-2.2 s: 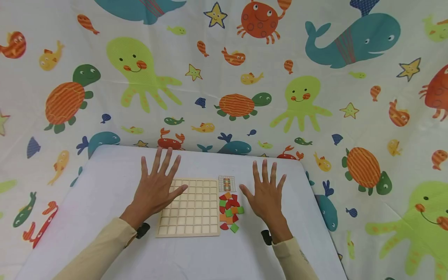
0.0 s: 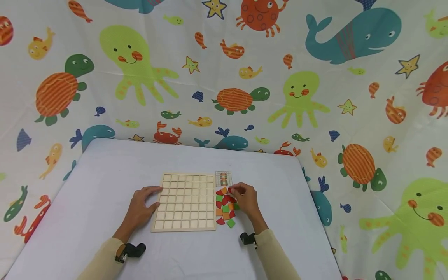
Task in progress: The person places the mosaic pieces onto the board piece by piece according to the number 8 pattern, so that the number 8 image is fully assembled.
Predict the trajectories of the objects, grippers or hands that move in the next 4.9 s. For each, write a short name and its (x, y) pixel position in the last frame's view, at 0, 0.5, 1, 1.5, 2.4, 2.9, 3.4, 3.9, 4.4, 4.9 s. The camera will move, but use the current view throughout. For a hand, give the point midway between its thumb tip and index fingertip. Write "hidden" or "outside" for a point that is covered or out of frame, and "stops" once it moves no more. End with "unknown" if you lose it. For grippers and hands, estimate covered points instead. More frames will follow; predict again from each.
red quarter-circle tile: (230, 190) (215, 189) (194, 185) (183, 185) stops
orange square tile: (225, 191) (225, 191) (225, 191) (225, 191) (225, 191) (225, 190) (225, 189) (225, 190) (210, 186) (193, 183)
right hand: (227, 189) (211, 189) (191, 185) (178, 183) (179, 183) (207, 184) (220, 189) (222, 189) (208, 185) (191, 183)

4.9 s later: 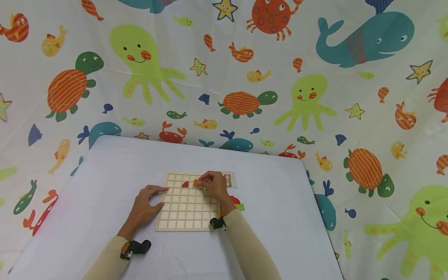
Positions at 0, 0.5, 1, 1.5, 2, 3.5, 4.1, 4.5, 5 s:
red quarter-circle tile: (223, 193) (223, 193) (223, 193) (223, 192) (223, 192) (218, 185) (215, 184) stops
right hand: (195, 182) (190, 184) (190, 185) (211, 185) (219, 192) (212, 186) (210, 186) stops

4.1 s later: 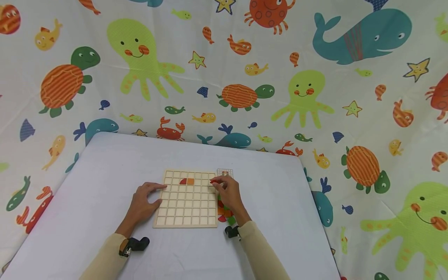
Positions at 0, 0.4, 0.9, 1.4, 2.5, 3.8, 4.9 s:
red quarter-circle tile: (213, 181) (212, 181) (209, 182) (203, 181) (198, 181) stops
right hand: (208, 183) (206, 184) (204, 182) (201, 182) (193, 181) (220, 191) (215, 193)

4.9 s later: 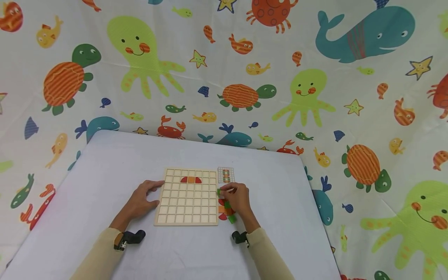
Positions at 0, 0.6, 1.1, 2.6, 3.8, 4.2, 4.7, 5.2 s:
green square tile: (219, 191) (202, 186) (187, 184) (183, 186) stops
right hand: (216, 191) (198, 186) (184, 184) (185, 186) (234, 201) (236, 205) stops

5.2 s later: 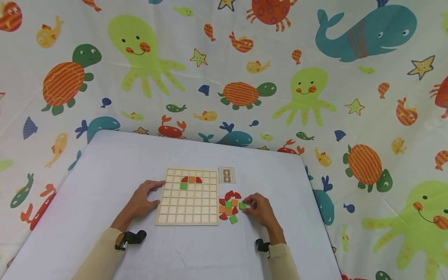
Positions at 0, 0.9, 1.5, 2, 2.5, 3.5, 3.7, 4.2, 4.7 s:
green square tile: (242, 206) (204, 188) (198, 186) stops
red quarter-circle tile: (231, 194) hidden hidden hidden hidden (231, 194) (230, 193) (227, 192) (200, 191)
right hand: (239, 207) (200, 189) (195, 187) (195, 187) (206, 185) (226, 194) (226, 194) (223, 191) (196, 191)

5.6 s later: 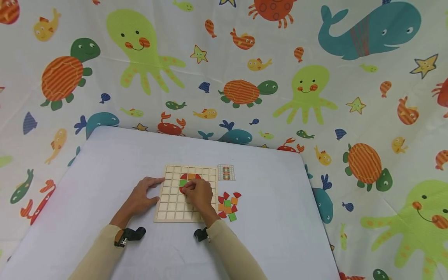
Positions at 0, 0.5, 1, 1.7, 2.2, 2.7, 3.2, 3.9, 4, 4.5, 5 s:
orange square tile: (234, 201) (234, 201) (234, 201) (234, 200) (235, 199) (236, 198) (219, 193) (191, 191) stops
right hand: (179, 189) (185, 186) (216, 191) (229, 202) (232, 200) (231, 199) (213, 195) (185, 191) (185, 191) (188, 189) (222, 188)

